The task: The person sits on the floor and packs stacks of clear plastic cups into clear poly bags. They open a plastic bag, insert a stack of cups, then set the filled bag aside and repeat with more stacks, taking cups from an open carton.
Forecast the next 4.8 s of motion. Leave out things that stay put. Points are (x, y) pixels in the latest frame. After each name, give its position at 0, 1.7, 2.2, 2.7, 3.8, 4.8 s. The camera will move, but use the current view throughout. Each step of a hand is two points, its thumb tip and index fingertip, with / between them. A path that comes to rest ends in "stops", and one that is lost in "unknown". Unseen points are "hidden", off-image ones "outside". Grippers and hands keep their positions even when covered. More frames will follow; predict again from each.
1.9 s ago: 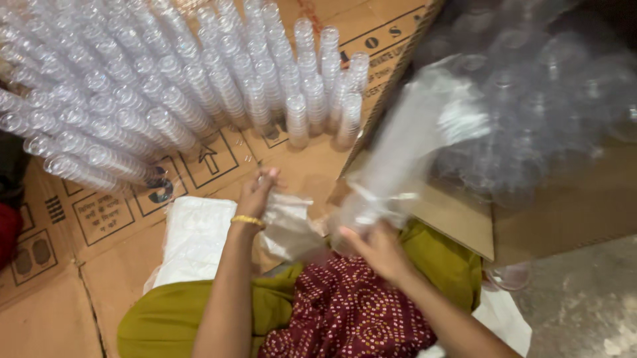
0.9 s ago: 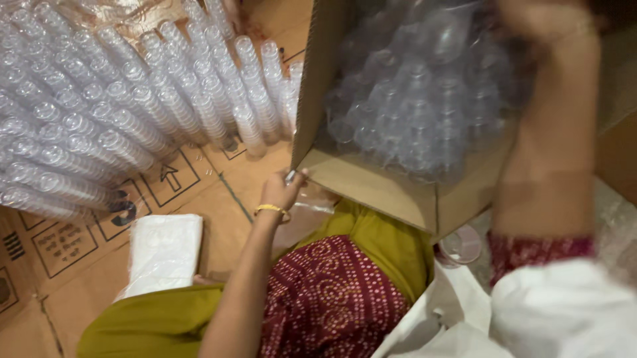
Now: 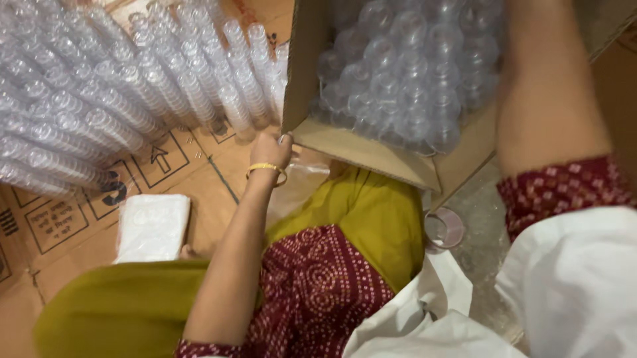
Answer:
open white cardboard carton: (418, 94) (472, 121) (462, 133) (467, 144) stops
stack of clear plastic cups: (237, 111) (237, 111) (237, 111) (237, 111) (255, 144) (271, 140)
stack of clear plastic cups: (282, 102) (282, 102) (282, 102) (282, 102) (297, 163) (273, 170)
clear poly bag: (297, 189) (321, 169) (321, 176) (247, 208) (252, 204) hidden
left hand: (289, 132)/(289, 146) (350, 98)/(338, 100) (360, 109)/(341, 105) (262, 157)/(251, 136) (272, 165)/(255, 146) (234, 164)/(262, 154)
right hand: (439, 3)/outside outside outside (465, 208)/(496, 191) (293, 185)/(304, 161) (267, 192)/(270, 166)

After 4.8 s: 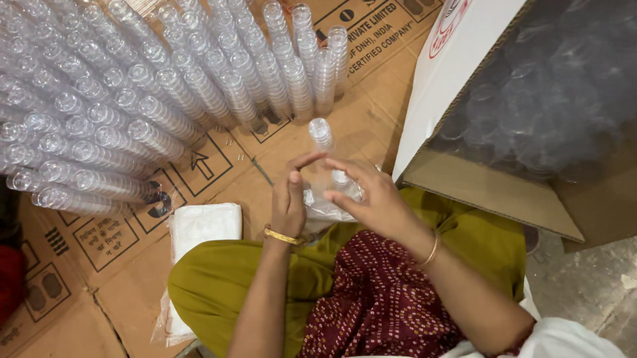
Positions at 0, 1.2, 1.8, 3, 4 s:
stack of clear plastic cups: (320, 136) (320, 136) (320, 136) (312, 131) (331, 152)
stack of clear plastic cups: (339, 181) (339, 181) (339, 181) (344, 189) (331, 191)
clear poly bag: (326, 202) (332, 200) (350, 218) (346, 191) (331, 196)
clear poly bag: hidden hidden hidden (298, 207) (303, 227)
left hand: (294, 171)/(316, 155) (327, 178)/(328, 175) (322, 178)/(325, 184) (314, 157)/(308, 134) (309, 182)/(304, 186)
right hand: (329, 198)/(329, 168) (350, 183)/(345, 177) (382, 165)/(370, 164) (337, 206)/(345, 196) (343, 201)/(337, 195)

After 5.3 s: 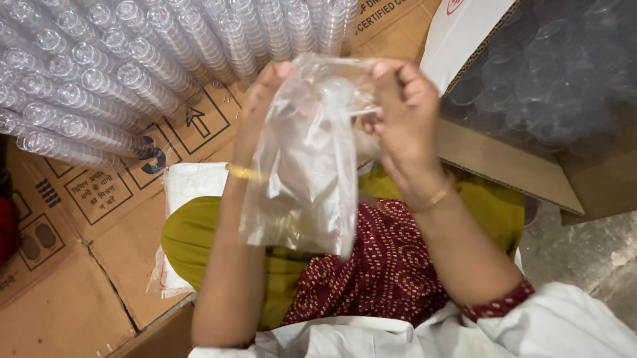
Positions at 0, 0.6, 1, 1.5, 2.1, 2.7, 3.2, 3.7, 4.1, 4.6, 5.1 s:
stack of clear plastic cups: (336, 101) (334, 117) (436, 119) outside outside outside hidden hidden hidden hidden hidden
stack of clear plastic cups: hidden (331, 161) (391, 178) (613, 131) hidden hidden hidden hidden hidden hidden hidden
clear poly bag: hidden (331, 165) (388, 181) (607, 137) hidden hidden hidden hidden hidden hidden hidden
clear poly bag: (304, 159) (332, 138) (419, 139) outside outside outside hidden hidden hidden hidden hidden
stack of clear plastic cups: (239, 52) (239, 52) (239, 52) (239, 52) (239, 52) (239, 52) (239, 52) (239, 52) (238, 50) (266, 68) (305, 97)
stack of clear plastic cups: (332, 30) (332, 30) (332, 30) (332, 30) (332, 30) (332, 30) (332, 30) (332, 30) (332, 30) (306, 61) (318, 122)
clear poly bag: hidden (324, 204) (316, 189) (312, 192) (311, 191) (310, 191) (309, 192) (297, 182) (266, 147) (277, 144) (283, 164)
left hand: (289, 89)/(299, 100) (323, 123)/(328, 124) (302, 114)/(308, 117) (303, 122)/(308, 124) (301, 123)/(308, 127) (301, 123)/(308, 126) (303, 125)/(310, 128) (298, 113)/(293, 108) (249, 80)/(220, 69) (281, 93)/(255, 83) (311, 124)/(299, 105)
right hand: (380, 85)/(370, 91) (339, 163)/(339, 133) (362, 191)/(376, 167) (584, 136)/(618, 114) outside outside outside outside (306, 65)/(331, 32) (306, 81)/(318, 60) (325, 139)/(331, 111)

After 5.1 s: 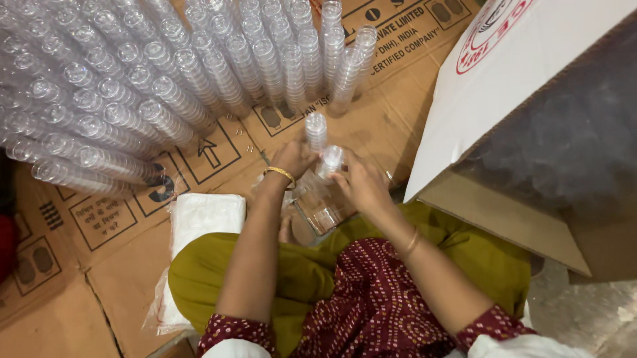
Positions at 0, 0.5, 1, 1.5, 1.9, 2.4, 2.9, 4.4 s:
stack of clear plastic cups: (316, 132) (319, 127) (319, 127) (319, 127) (319, 127) (319, 127) (319, 127) (358, 146)
stack of clear plastic cups: (329, 162) (327, 152) (327, 152) (327, 152) (327, 152) (327, 152) (339, 161) (339, 181)
clear poly bag: hidden (324, 188) (327, 191) (327, 197) (328, 196) (329, 186) (339, 165) (339, 184)
clear poly bag: (289, 194) hidden hidden hidden hidden hidden (323, 221) (316, 211)
left hand: (318, 157)/(307, 137) (302, 140)/(303, 139) (322, 164)/(322, 152) (328, 162)/(326, 162) (328, 162)/(327, 152) (322, 154)/(325, 164) (320, 155)/(316, 159) (339, 180)/(333, 140)
right hand: (333, 175)/(341, 149) (347, 166)/(344, 161) (347, 173)/(343, 167) (340, 173)/(336, 171) (341, 166)/(339, 164) (355, 144)/(344, 145) (351, 160)/(351, 161) (341, 193)/(347, 168)

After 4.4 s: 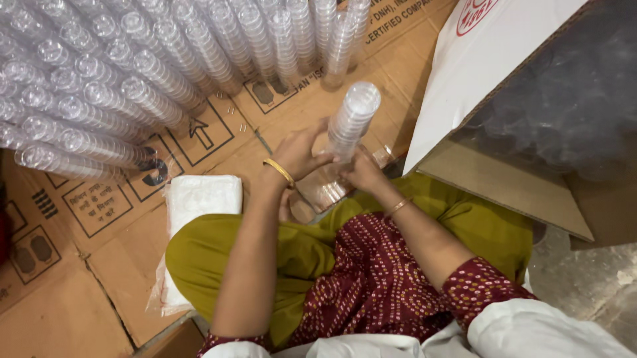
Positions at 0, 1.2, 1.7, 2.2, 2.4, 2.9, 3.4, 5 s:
stack of clear plastic cups: (353, 117) (361, 109) (361, 109) (361, 109) (361, 109) (342, 109) (351, 143) hidden
stack of clear plastic cups: (336, 159) (340, 147) hidden hidden hidden (340, 149) (360, 194) hidden
clear poly bag: (336, 162) (340, 151) hidden hidden hidden (340, 154) (361, 198) hidden
clear poly bag: (314, 189) (333, 190) (354, 185) (354, 189) (362, 181) (345, 129) (355, 178) hidden
left hand: (336, 156)/(329, 115) (339, 168)/(342, 159) (350, 142)/(348, 139) (359, 152)/(362, 150) (337, 119)/(341, 127) (320, 128)/(319, 136) (300, 129)/(310, 125) (315, 129)/(321, 124)
right hand: (339, 170)/(345, 145) (350, 174)/(344, 167) (365, 160)/(361, 156) (381, 138)/(375, 134) (412, 84)/(399, 89) (359, 141)/(357, 135) (344, 195)/(345, 179) outside

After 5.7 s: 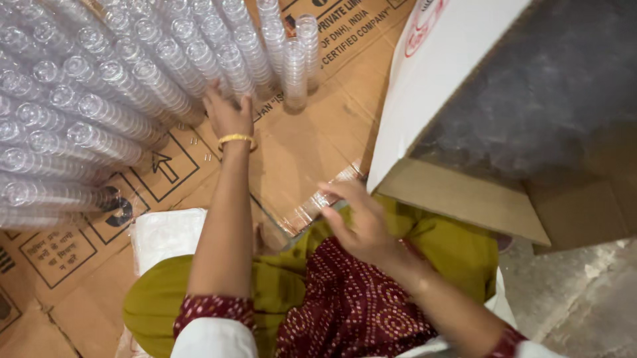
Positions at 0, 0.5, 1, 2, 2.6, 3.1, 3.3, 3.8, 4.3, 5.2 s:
stack of clear plastic cups: (237, 77) (241, 83) (263, 118) (277, 133) stops
stack of clear plastic cups: (295, 75) (299, 79) (305, 137) (303, 169) stops
white pack of poly bags: (167, 237) (167, 237) (167, 237) (168, 232) (218, 206) (220, 200) (216, 204) (218, 213) (223, 216) (164, 246)
thin bunch of poly bags: hidden hidden hidden hidden hidden hidden hidden (222, 193) (229, 200) (254, 170)
left hand: (249, 94)/(217, 80) (259, 109)/(228, 85) (280, 143)/(257, 113) (216, 199)/(191, 182) (193, 166)/(183, 156) (198, 179)/(185, 163) (188, 173)/(188, 165) (220, 194)/(215, 194) (215, 195)/(215, 179) (186, 128)/(247, 123)
right hand: (333, 205)/(335, 182) (288, 106)/(323, 85) (299, 158)/(313, 135) (305, 188)/(310, 159) (322, 195)/(326, 166) (325, 189)/(328, 172) (324, 196)/(322, 193) (233, 189)/(234, 186) (243, 197)/(246, 191) (283, 238)/(270, 220)

